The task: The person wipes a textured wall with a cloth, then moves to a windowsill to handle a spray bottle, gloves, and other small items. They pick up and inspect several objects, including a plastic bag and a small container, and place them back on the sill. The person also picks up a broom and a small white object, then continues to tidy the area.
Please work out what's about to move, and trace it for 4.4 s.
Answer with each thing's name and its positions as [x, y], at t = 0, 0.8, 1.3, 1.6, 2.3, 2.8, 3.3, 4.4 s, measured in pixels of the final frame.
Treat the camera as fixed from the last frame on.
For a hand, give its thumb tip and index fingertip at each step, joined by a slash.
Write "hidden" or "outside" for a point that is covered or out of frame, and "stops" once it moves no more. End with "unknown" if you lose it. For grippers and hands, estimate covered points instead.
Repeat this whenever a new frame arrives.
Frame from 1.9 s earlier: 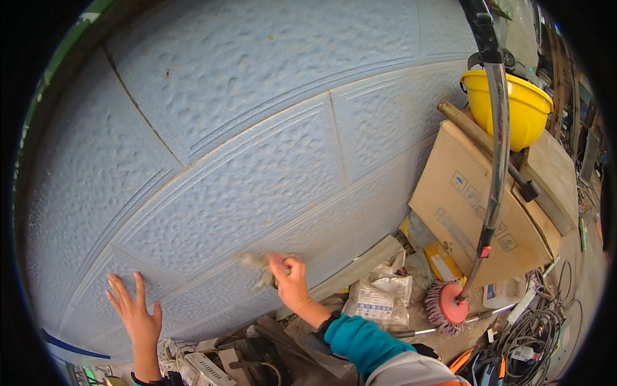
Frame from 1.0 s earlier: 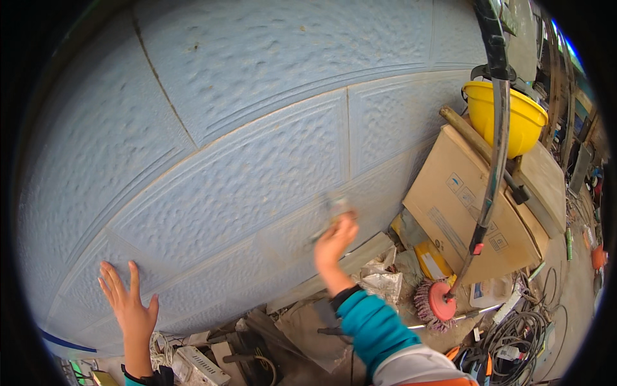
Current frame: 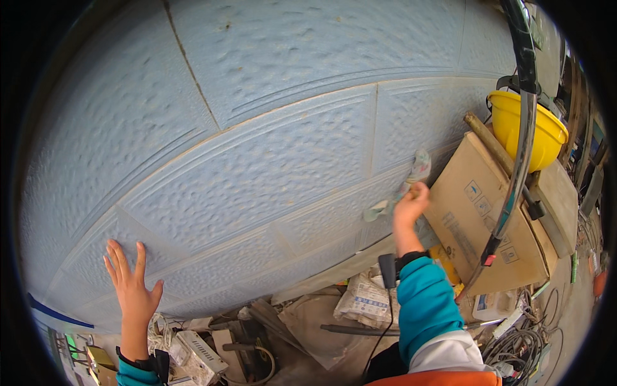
multicolored cloth: [405, 185] [403, 206] [400, 202] [310, 249] [399, 212] [308, 246] [352, 213] [240, 282]
right hand: [409, 191]/[414, 181] [412, 204]/[416, 204] [394, 211]/[397, 205] [313, 252]/[314, 241] [409, 207]/[410, 205] [327, 242]/[324, 234] [342, 224]/[343, 214] [249, 296]/[239, 291]

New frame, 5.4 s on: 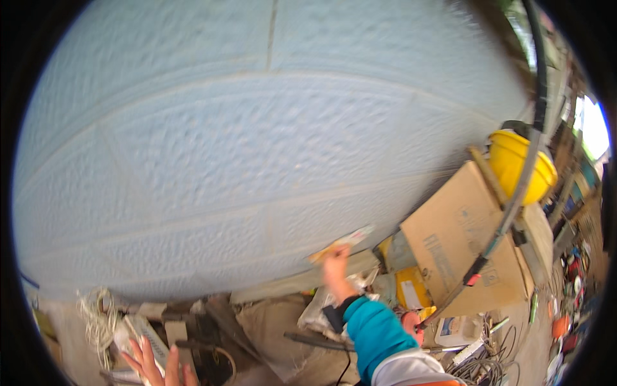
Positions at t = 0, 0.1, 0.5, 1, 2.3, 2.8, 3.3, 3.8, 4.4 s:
multicolored cloth: [340, 246] [294, 254] [303, 247] [414, 143] [270, 14] hidden hidden hidden hidden
right hand: [329, 251]/[333, 248] [284, 264]/[288, 256] [315, 242]/[319, 236] [430, 140]/[434, 140] [244, 19]/[284, 13] unknown

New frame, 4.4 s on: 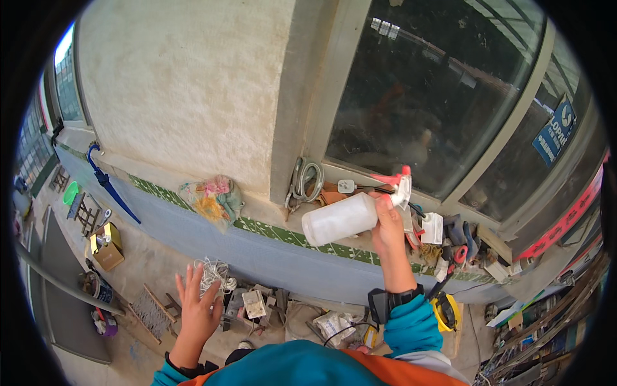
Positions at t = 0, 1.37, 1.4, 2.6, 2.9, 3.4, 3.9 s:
white spray bottle with red trigger: [349, 215] [162, 169] [161, 168] [251, 188] [251, 188] [303, 196] [318, 190]
gray-green plastic frame with openings: [306, 182] [306, 182] [306, 182] [320, 171] [334, 177] [362, 227] [373, 244]
left hand: [217, 301]/[219, 284] [182, 191]/[170, 178] [176, 183]/[164, 172] [269, 213]/[247, 184] [267, 214]/[247, 185] [314, 227]/[297, 196] [324, 219]/[305, 189]
right hand: [378, 200]/[370, 194] [294, 274]/[307, 259] [298, 276]/[309, 264] [316, 186]/[320, 185] [336, 200]/[332, 184] [363, 259]/[358, 235] [368, 277]/[366, 255]

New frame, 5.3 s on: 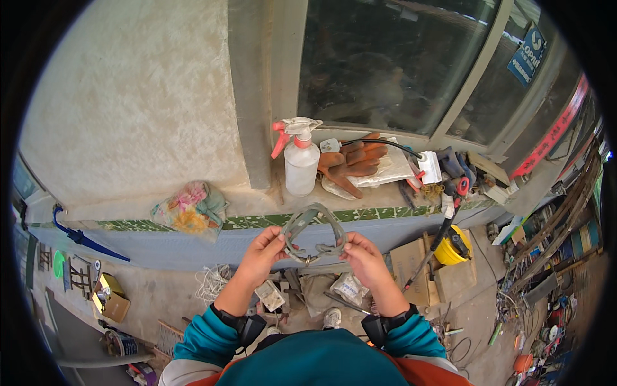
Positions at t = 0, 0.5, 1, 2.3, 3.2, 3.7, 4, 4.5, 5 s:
gray-green plastic frame with openings: [314, 233] [304, 232] [284, 249] [214, 294] [166, 344] [135, 334] [96, 307] [41, 212] [42, 207]
left hand: [282, 235]/[287, 235] [273, 251]/[274, 245] [266, 253]/[271, 239] [219, 285]/[223, 283] [163, 350]/[158, 344] [131, 340]/[128, 341] [91, 308]/[89, 309] [72, 232]/[66, 232] [114, 271]/[112, 268]
right hand: [346, 246]/[341, 241] [336, 253]/[342, 243] [316, 261]/[319, 248] [254, 279]/[256, 267] [266, 238]/[258, 224] [243, 223]/[236, 200] [245, 222]/[245, 194] [249, 230]/[254, 194] [250, 230]/[252, 194]

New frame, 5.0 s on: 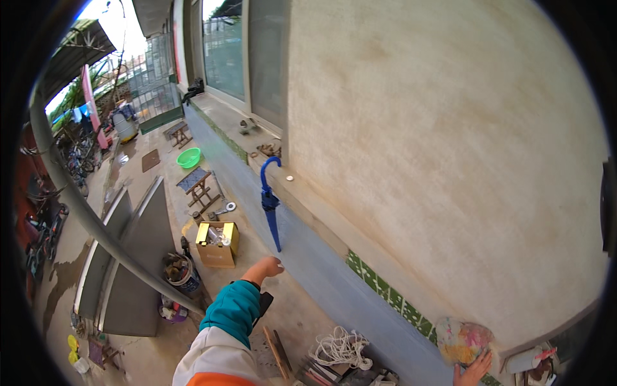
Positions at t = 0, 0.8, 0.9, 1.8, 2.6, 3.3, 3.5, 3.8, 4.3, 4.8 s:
left hand: [283, 270]/[279, 262] outside/[495, 382] outside unknown
right hand: [460, 367]/[486, 349] outside outside outside outside outside outside outside outside unknown

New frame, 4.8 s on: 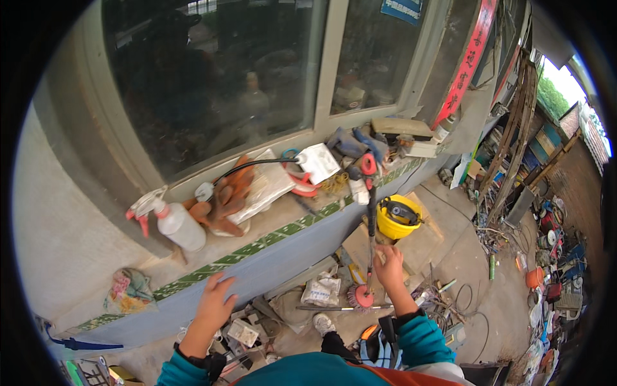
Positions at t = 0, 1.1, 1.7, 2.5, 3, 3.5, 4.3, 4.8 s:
blue-gray work glove with white cuff: [348, 145] [381, 116] [352, 168] [298, 227] [281, 244] [240, 275] [259, 294] [241, 316]
blue-gray work glove with blue trim: [369, 144] [385, 100] [389, 145] [370, 174] [366, 192] [298, 240] [267, 274] [213, 305]
left hand: [235, 298]/[232, 281] [360, 235]/[364, 219] [348, 184]/[336, 185] [296, 251]/[297, 247] [280, 275]/[287, 269] [246, 293]/[251, 289] [242, 306]/[248, 289] [227, 316]/[214, 303]
right hand: [375, 258]/[377, 248] [387, 116]/[385, 114] [383, 172]/[373, 152] [363, 199]/[344, 187] [346, 208]/[332, 205] [306, 231]/[295, 230] [275, 272]/[269, 250] [253, 209]/[233, 193]

